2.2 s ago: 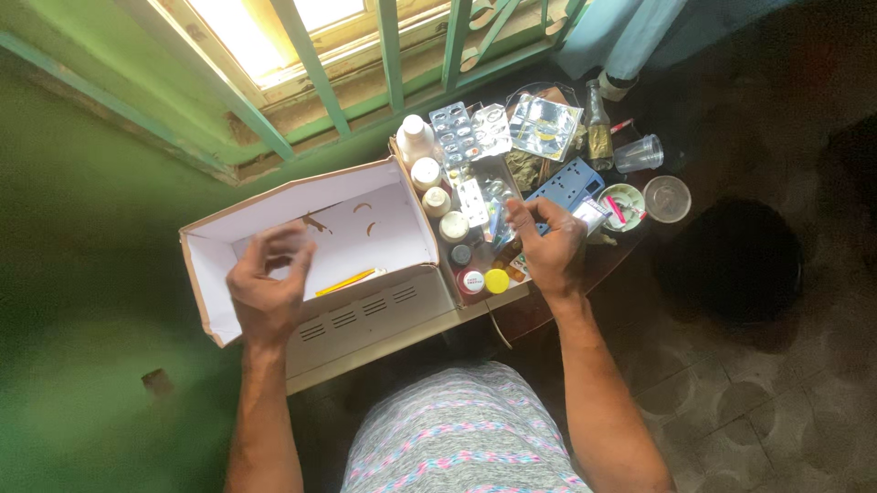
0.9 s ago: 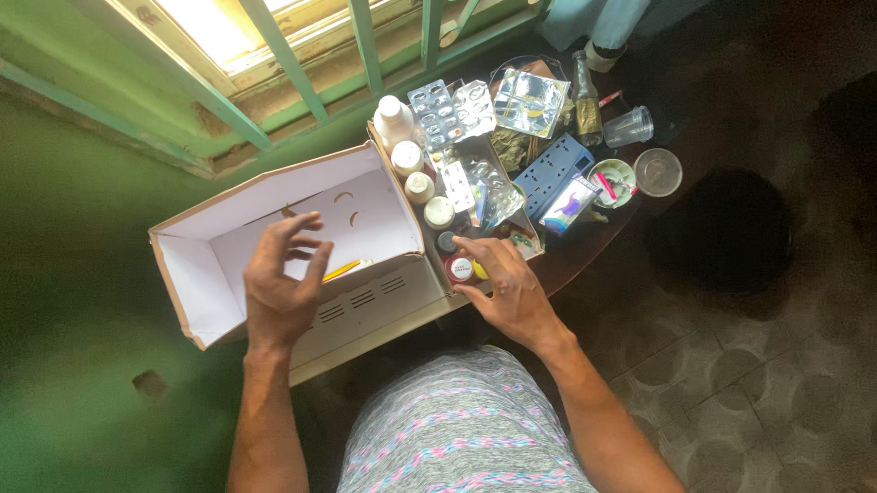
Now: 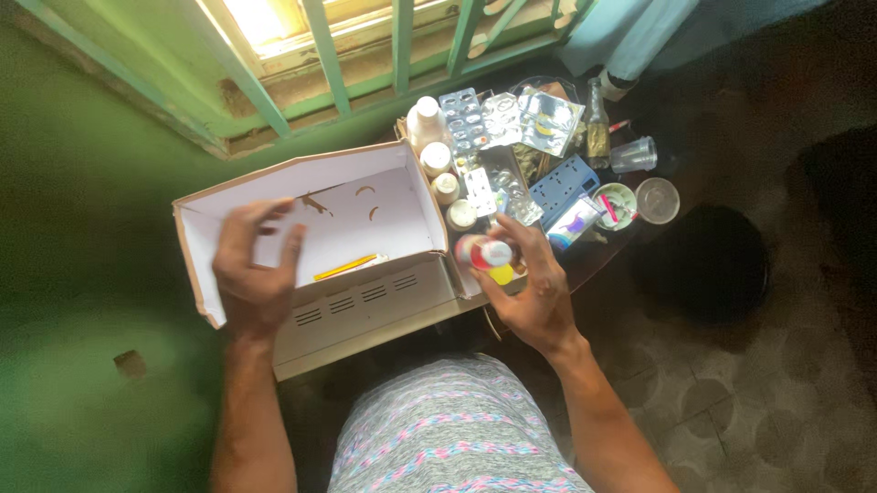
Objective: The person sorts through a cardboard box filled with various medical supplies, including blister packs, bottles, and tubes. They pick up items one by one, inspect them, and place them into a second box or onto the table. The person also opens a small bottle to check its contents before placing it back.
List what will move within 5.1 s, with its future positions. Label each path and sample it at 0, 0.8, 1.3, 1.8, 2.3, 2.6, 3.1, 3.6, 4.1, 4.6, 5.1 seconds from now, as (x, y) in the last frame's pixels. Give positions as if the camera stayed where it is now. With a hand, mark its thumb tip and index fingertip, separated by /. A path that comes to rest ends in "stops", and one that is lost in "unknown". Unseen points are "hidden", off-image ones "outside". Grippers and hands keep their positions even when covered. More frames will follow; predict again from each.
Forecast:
red bottle with white cap: (484, 253) (236, 215) stops
small cream bottle: (445, 188) (445, 188) (445, 188) (448, 179) (438, 164) (288, 225) (237, 286) (247, 291) stops
large white bottle: (426, 120) (426, 120) (426, 120) (426, 120) (426, 120) (426, 120) (426, 120) (426, 120) (428, 110) (269, 217) (245, 258)
left hand: (301, 228)/(288, 205) (220, 261)/(187, 233) (222, 262)/(190, 235) (219, 228)/(201, 215) (197, 240)/(178, 225) (198, 251)/(191, 232) (206, 254)/(199, 236) (245, 260)/(214, 232) (243, 258)/(223, 238) (216, 252)/(216, 237) (237, 260)/(218, 239)
right hand: (474, 273)/(498, 215) (239, 224)/(235, 203) (278, 224)/(274, 197) (446, 195)/(454, 164) (439, 181)/(446, 147) (302, 240)/(288, 208) (251, 290)/(243, 272) (333, 184)/(318, 172) (421, 109)/(433, 85) (270, 224)/(265, 189) (263, 266)/(239, 229)

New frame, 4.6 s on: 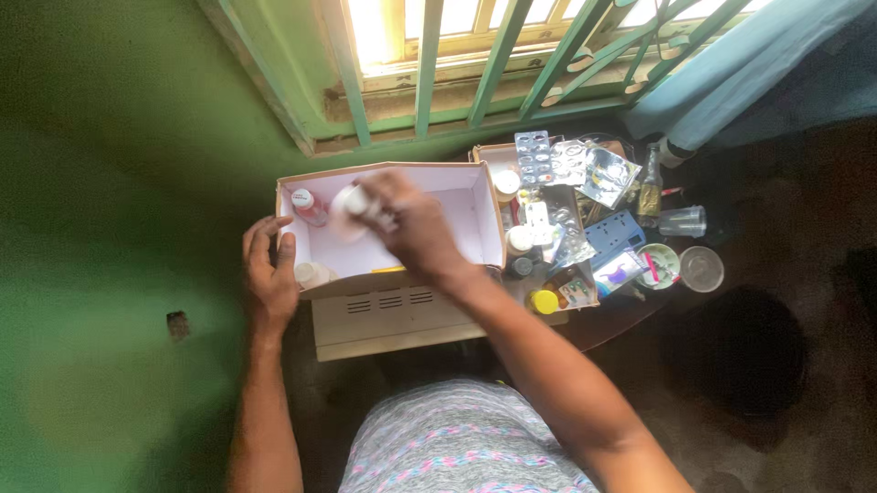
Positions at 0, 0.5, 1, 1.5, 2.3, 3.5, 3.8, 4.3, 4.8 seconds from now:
large white bottle: (351, 211) (315, 244) (316, 235) stops
amber pill bottle with white lid: (506, 183) (506, 183) (506, 185) (479, 150) (345, 202) stops
white jar with cream lid: (519, 240) (519, 240) (519, 240) (519, 240) (519, 240) (383, 236) (346, 262) stops
left hand: (289, 233)/(289, 220) (306, 244)/(292, 222) (317, 246)/(300, 223) stops
right hand: (352, 217)/(356, 185) (327, 255)/(315, 217) (513, 200)/(508, 165) (487, 172)/(497, 136) (364, 219)/(363, 175) (374, 248)/(373, 215) (340, 269)/(338, 239) (492, 243)/(499, 215) (523, 282)/(528, 244)

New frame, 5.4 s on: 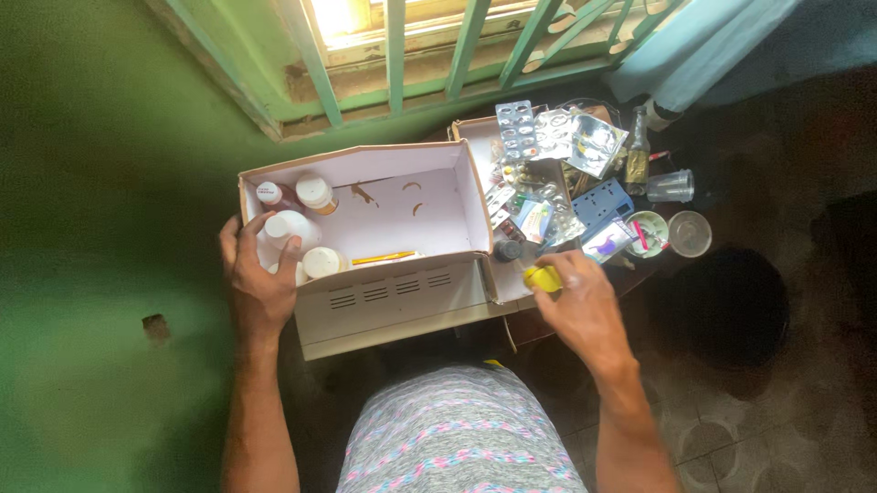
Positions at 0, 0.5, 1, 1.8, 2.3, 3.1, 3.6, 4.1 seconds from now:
small jar with yellow lid: (543, 278) (383, 221) (327, 234) stops
dark bottle with pink label: (507, 251) (507, 251) (507, 251) (512, 257) (519, 262) (530, 257) (523, 256) (524, 251)
black bottle cap: (508, 251) (508, 251) (508, 251) (506, 256) (519, 257) (531, 248) (516, 247) (480, 228)
left hand: (296, 242)/(268, 217) (297, 240)/(272, 216) (294, 239)/(271, 214) (293, 228)/(260, 203) (500, 266)/(508, 241) (518, 266)/(530, 231) (517, 269)/(518, 227) (497, 239)/(485, 222)
right hand: (535, 288)/(540, 262) (371, 233)/(375, 202) (330, 240)/(331, 225) (506, 266)/(515, 236) (514, 270)/(522, 239) (519, 275)/(542, 234) (521, 276)/(543, 239) (528, 272)/(551, 238)

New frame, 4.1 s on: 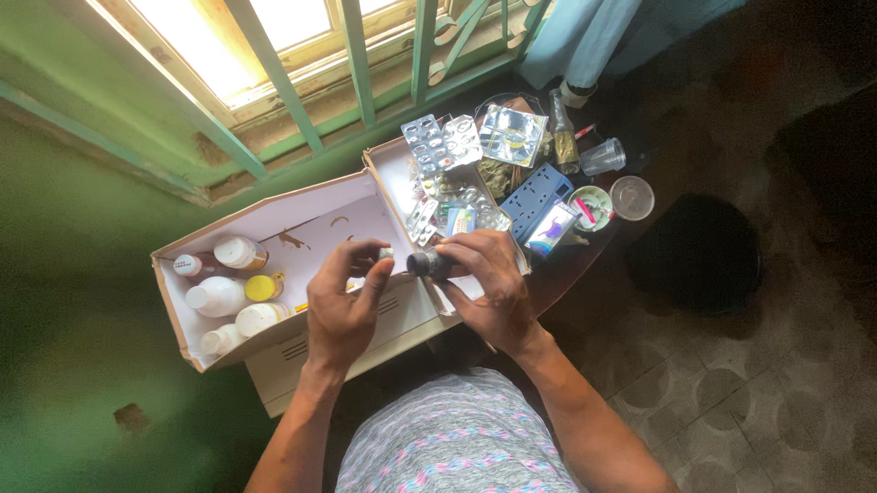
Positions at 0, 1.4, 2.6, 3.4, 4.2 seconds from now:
dark bottle with pink label: (430, 263) (432, 315) (406, 325) (512, 341) (469, 298)
black bottle cap: (373, 256) (402, 323) (386, 322) (407, 305) (411, 286)
left hand: (392, 262)/(381, 247) (401, 337)/(391, 317) (403, 337)/(385, 311) (413, 321)/(376, 299) (414, 302)/(369, 289)
right hand: (439, 283)/(442, 248) (430, 333)/(432, 294) (408, 343)/(395, 309) (437, 330)/(442, 291) (437, 309)/(460, 259)

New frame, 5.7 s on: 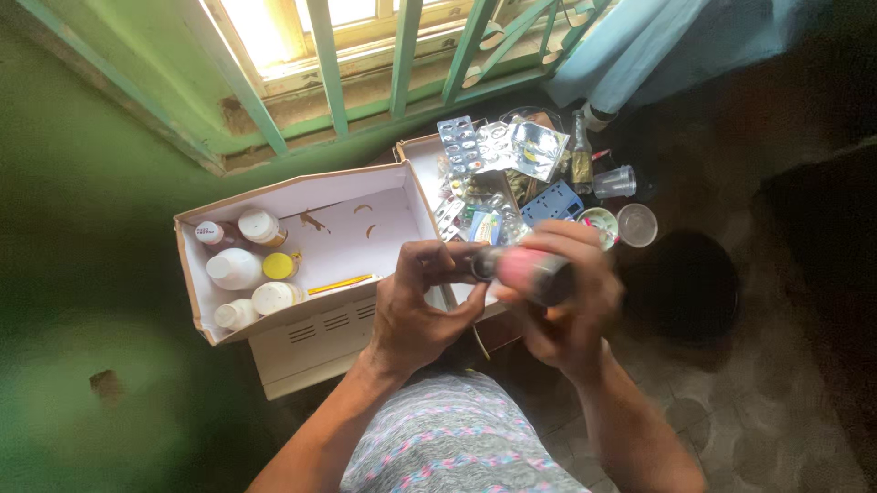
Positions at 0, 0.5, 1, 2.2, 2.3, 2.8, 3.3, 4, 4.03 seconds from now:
dark bottle with pink label: (525, 271) (518, 267) (510, 255) (519, 219) (511, 225) (494, 235) (483, 251) (471, 260) (470, 258)
black bottle cap: (480, 267) (473, 262) (466, 256) (454, 257) (451, 257) (448, 249) (461, 249) stops
left hand: (485, 286)/(450, 254) (480, 283)/(441, 254) (477, 278)/(437, 251) (458, 281)/(427, 249) (455, 282)/(430, 247) (448, 273)/(434, 230) (446, 274)/(447, 250) (451, 278)/(456, 250) (452, 278)/(454, 248)
right hand: (497, 292)/(535, 243) (488, 291)/(526, 241) (480, 275)/(516, 225) (560, 201)/(505, 184) (542, 221)/(516, 183) (483, 263)/(510, 201) (486, 256)/(484, 234) (490, 253)/(475, 247) (489, 252)/(474, 247)

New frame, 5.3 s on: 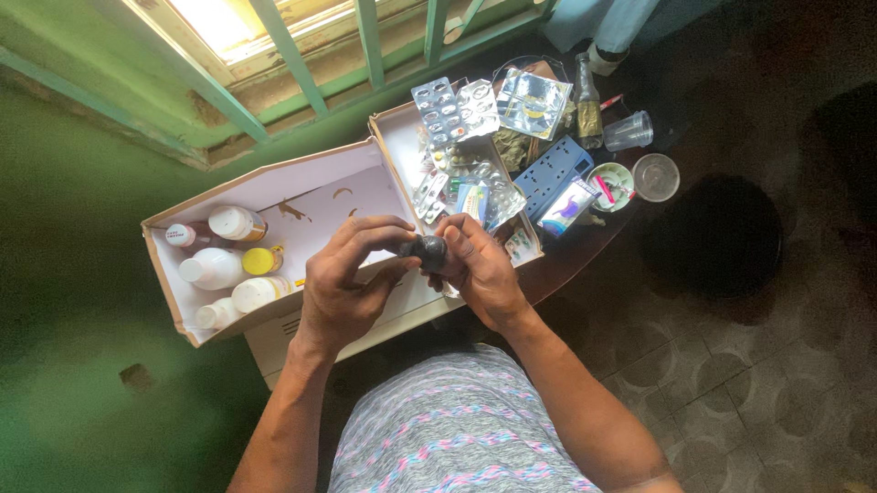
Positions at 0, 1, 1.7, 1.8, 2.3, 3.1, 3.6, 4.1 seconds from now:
dark bottle with pink label: (433, 252) (264, 223) (272, 221) (271, 220) (259, 215) (259, 215) (259, 215) hidden
black bottle cap: (410, 248) (257, 222) (262, 220) (261, 219) (251, 211) (251, 211) (251, 211) hidden
flattened white ointment tube: hidden hidden hidden hidden hidden (497, 190) (452, 241) (308, 222)
left hand: (416, 263)/(407, 237) (273, 233)/(268, 209) (275, 229)/(265, 208) (275, 230)/(263, 207) (321, 243)/(309, 222) (400, 259)/(391, 235) (422, 282)/(414, 249) (298, 234)/(285, 212)
right hand: (457, 231)/(439, 234) (492, 219)/(474, 220) (519, 183)/(518, 177) (521, 175)/(526, 166) (476, 206)/(487, 178) (522, 183)/(522, 165) (486, 233)/(485, 226) (454, 236)/(455, 208)

